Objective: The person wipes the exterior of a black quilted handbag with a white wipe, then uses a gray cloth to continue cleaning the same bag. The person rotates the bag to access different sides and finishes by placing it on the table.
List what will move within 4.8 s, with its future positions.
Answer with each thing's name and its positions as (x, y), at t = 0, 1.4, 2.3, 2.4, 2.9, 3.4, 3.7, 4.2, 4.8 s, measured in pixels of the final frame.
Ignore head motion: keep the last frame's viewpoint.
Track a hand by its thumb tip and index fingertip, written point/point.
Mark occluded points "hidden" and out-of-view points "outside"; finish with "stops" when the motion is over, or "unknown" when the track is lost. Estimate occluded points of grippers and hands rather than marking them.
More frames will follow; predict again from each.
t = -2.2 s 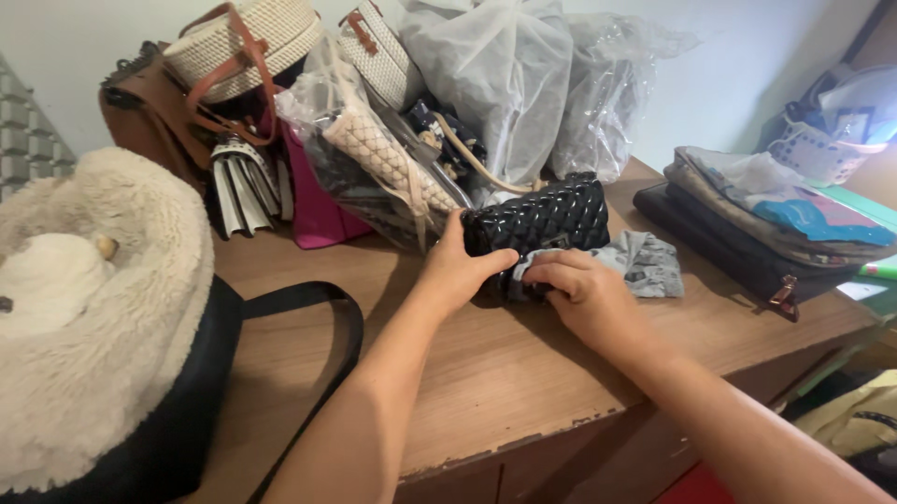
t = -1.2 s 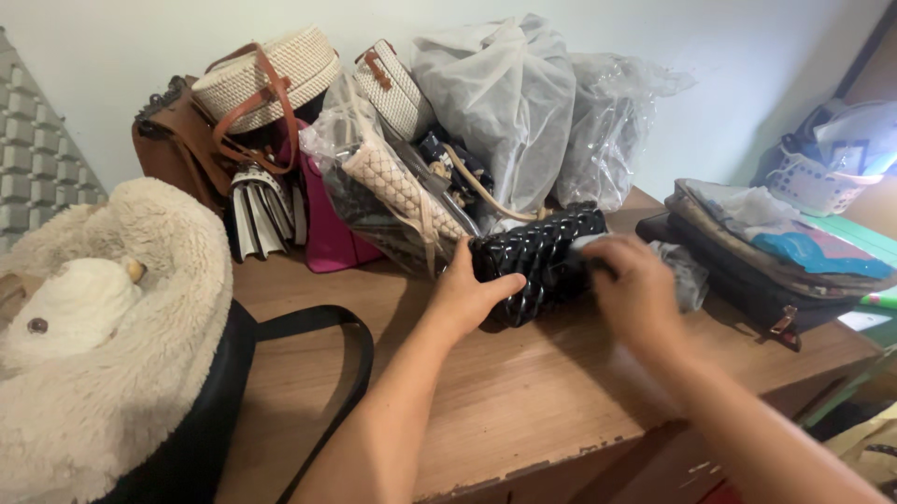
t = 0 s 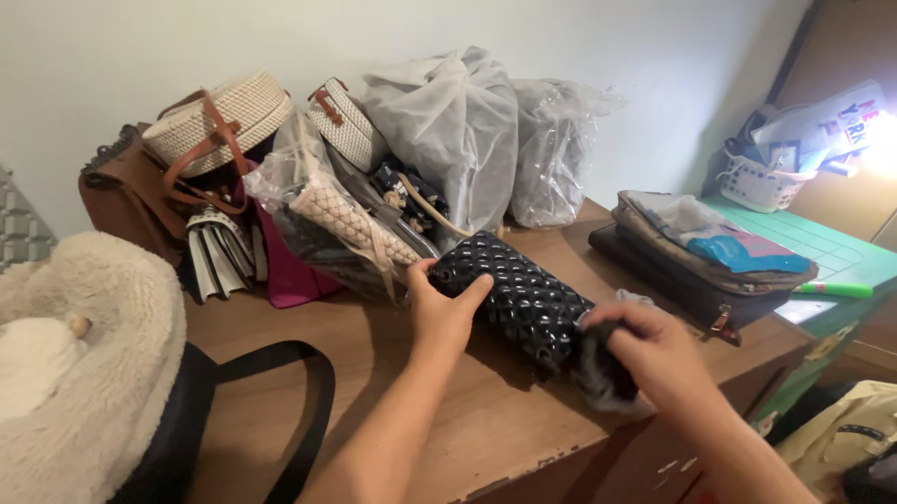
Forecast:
black quilted handbag: (516, 298) (536, 305) (532, 317) (531, 314) (540, 311) (567, 294) (543, 297) (545, 286) (553, 282)
gray cloth: (605, 364) (644, 310) stops
white wipe: (690, 217) (690, 217) (538, 288) (544, 294) (565, 304) (489, 299) (518, 312) (506, 317) (498, 315)
left hand: (487, 281)/(439, 259) (498, 327)/(490, 274) (515, 351)/(487, 278) stops
right hand: (611, 338)/(588, 325) (670, 212)/(685, 189) (562, 309)/(545, 290) (562, 311)/(546, 293) (587, 316)/(579, 305) (508, 325)/(501, 308) (536, 324)/(520, 313) (524, 319)/(512, 313) (522, 309)/(512, 307)

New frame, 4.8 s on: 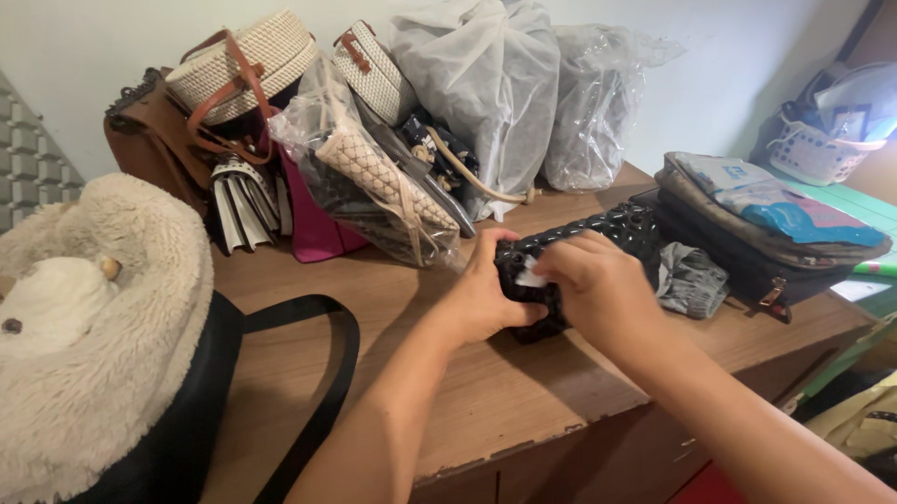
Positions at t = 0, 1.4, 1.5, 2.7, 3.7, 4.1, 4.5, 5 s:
black quilted handbag: (589, 241) (596, 254) (606, 241) (577, 278) stops
white wipe: (531, 273) (517, 283) (528, 270) (624, 237) (621, 225) (620, 223) (616, 219) (610, 230)
right hand: (555, 268)/(545, 265) (541, 289)/(522, 283) (556, 275)/(532, 267) (647, 230)/(625, 217) (633, 223)/(635, 217) (632, 218)/(638, 216) (631, 212)/(638, 215) (630, 225)/(633, 229)

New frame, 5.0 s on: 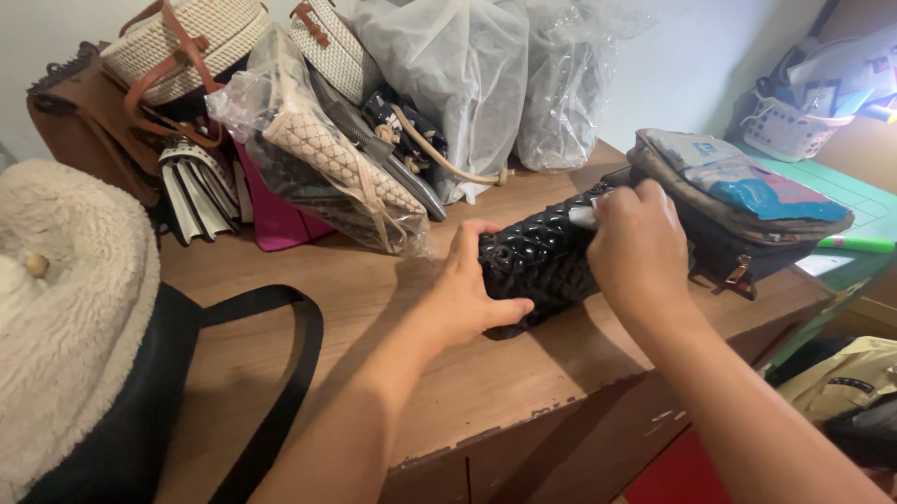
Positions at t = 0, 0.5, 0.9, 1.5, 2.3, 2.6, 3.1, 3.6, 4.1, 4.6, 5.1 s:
white wipe: (583, 216) (583, 221) (583, 220) (611, 212) (583, 198) (589, 219) (588, 226) (586, 227) (558, 226) (610, 213) (569, 232)
left hand: (526, 304)/(492, 225) (526, 303)/(491, 227) (528, 302)/(490, 226) (526, 304)/(491, 226) (527, 304)/(493, 226) (528, 302)/(493, 226) (527, 303)/(492, 227) (528, 302)/(490, 226) (528, 302)/(488, 224) (524, 298)/(485, 223) (517, 288)/(477, 220)
right hand: (603, 211)/(606, 214) (604, 222)/(607, 224) (605, 219)/(606, 221) (628, 220)/(637, 209) (598, 189)/(604, 188) (601, 218)/(606, 219) (596, 229)/(603, 231) (595, 229)/(601, 226) (575, 240)/(562, 221) (621, 205)/(619, 202) (586, 233)/(584, 233)

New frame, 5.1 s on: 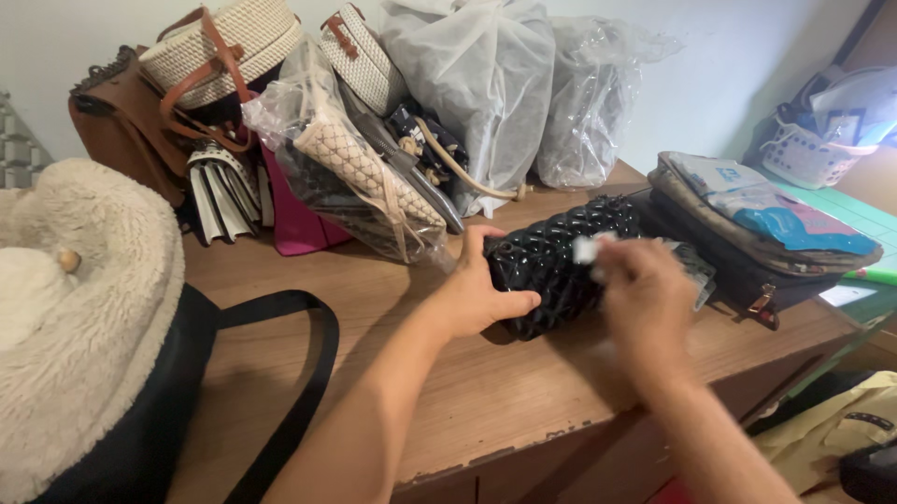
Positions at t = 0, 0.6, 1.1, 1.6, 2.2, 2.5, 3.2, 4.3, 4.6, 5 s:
white wipe: (589, 249) (569, 242) (579, 243) (585, 235) (569, 254) (571, 250) (564, 252) (619, 270) (615, 213) (620, 235)
right hand: (606, 252)/(603, 252) (585, 242)/(580, 234) (608, 244)/(588, 241) (604, 242)/(586, 237) (596, 255)/(578, 243) (589, 243)/(604, 227) (580, 242)/(597, 235) (629, 271)/(633, 263) (633, 212)/(636, 206) (633, 231)/(635, 227)

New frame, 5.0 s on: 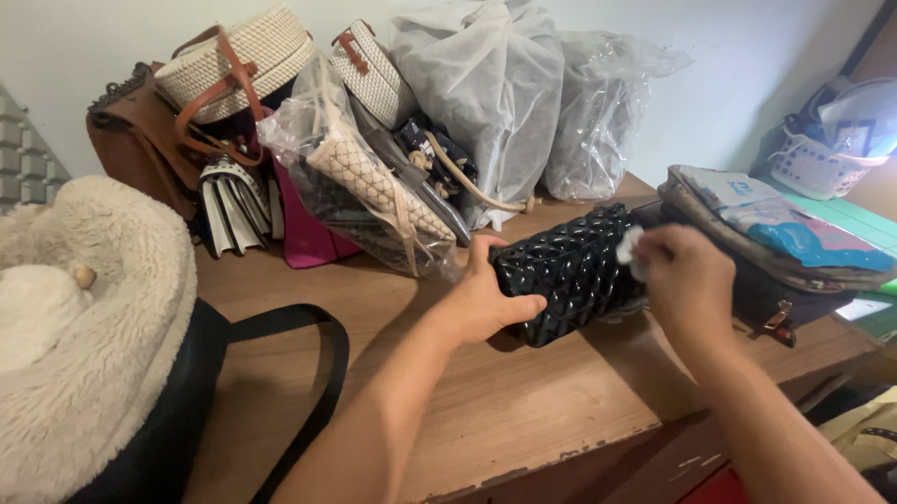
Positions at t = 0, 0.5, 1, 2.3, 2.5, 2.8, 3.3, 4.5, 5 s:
black quilted handbag: (566, 274) (566, 271) (567, 264) (562, 271) (563, 267) (572, 257) (568, 265) (600, 253) (598, 250)
white wipe: (631, 248) (643, 273) (582, 296) (619, 272) (603, 280) (525, 292) (531, 320) (509, 248) (513, 260)
left hand: (540, 306)/(501, 242) (537, 298)/(495, 246) (534, 292)/(494, 244) (537, 297)/(496, 243) (537, 291)/(494, 241) (520, 262)/(496, 243) (482, 241)/(492, 252) (498, 252)/(499, 253) (496, 253)/(500, 254)
right hand: (644, 244)/(646, 240) (649, 269)/(656, 264) (601, 301)/(599, 298) (630, 274)/(629, 271) (616, 287)/(614, 284) (536, 291)/(536, 288) (543, 321)/(540, 323) (520, 249)/(524, 249) (521, 261)/(529, 265)

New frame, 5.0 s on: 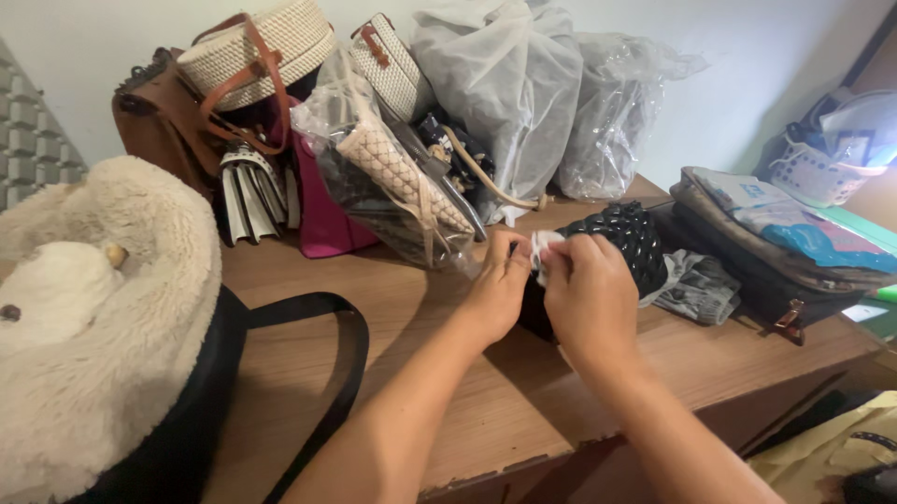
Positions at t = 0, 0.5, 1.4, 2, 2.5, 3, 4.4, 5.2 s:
black quilted handbag: (621, 245) (626, 249) (586, 262) (602, 242) (609, 241) (611, 244) (586, 261) (542, 253)
gray cloth: (697, 286) (697, 286) (697, 286) (697, 286) (697, 286) (697, 286) (697, 286) (688, 230)
white wipe: (542, 252) (540, 248) (569, 314) (545, 260) (537, 261) (536, 259) (574, 336) (682, 374)
left hand: (521, 246)/(522, 248) (519, 247)/(520, 246) (517, 240)/(517, 241) (512, 239)/(513, 241) (513, 240)/(514, 245) (514, 241)/(516, 245) (537, 259)/(508, 239) (492, 242)/(474, 229)
right hand: (551, 253)/(559, 257) (548, 251)/(556, 255) (571, 322)/(573, 314) (557, 265)/(559, 265) (551, 262)/(553, 260) (547, 263)/(550, 261) (610, 346)/(605, 335) (685, 209)/(689, 182)

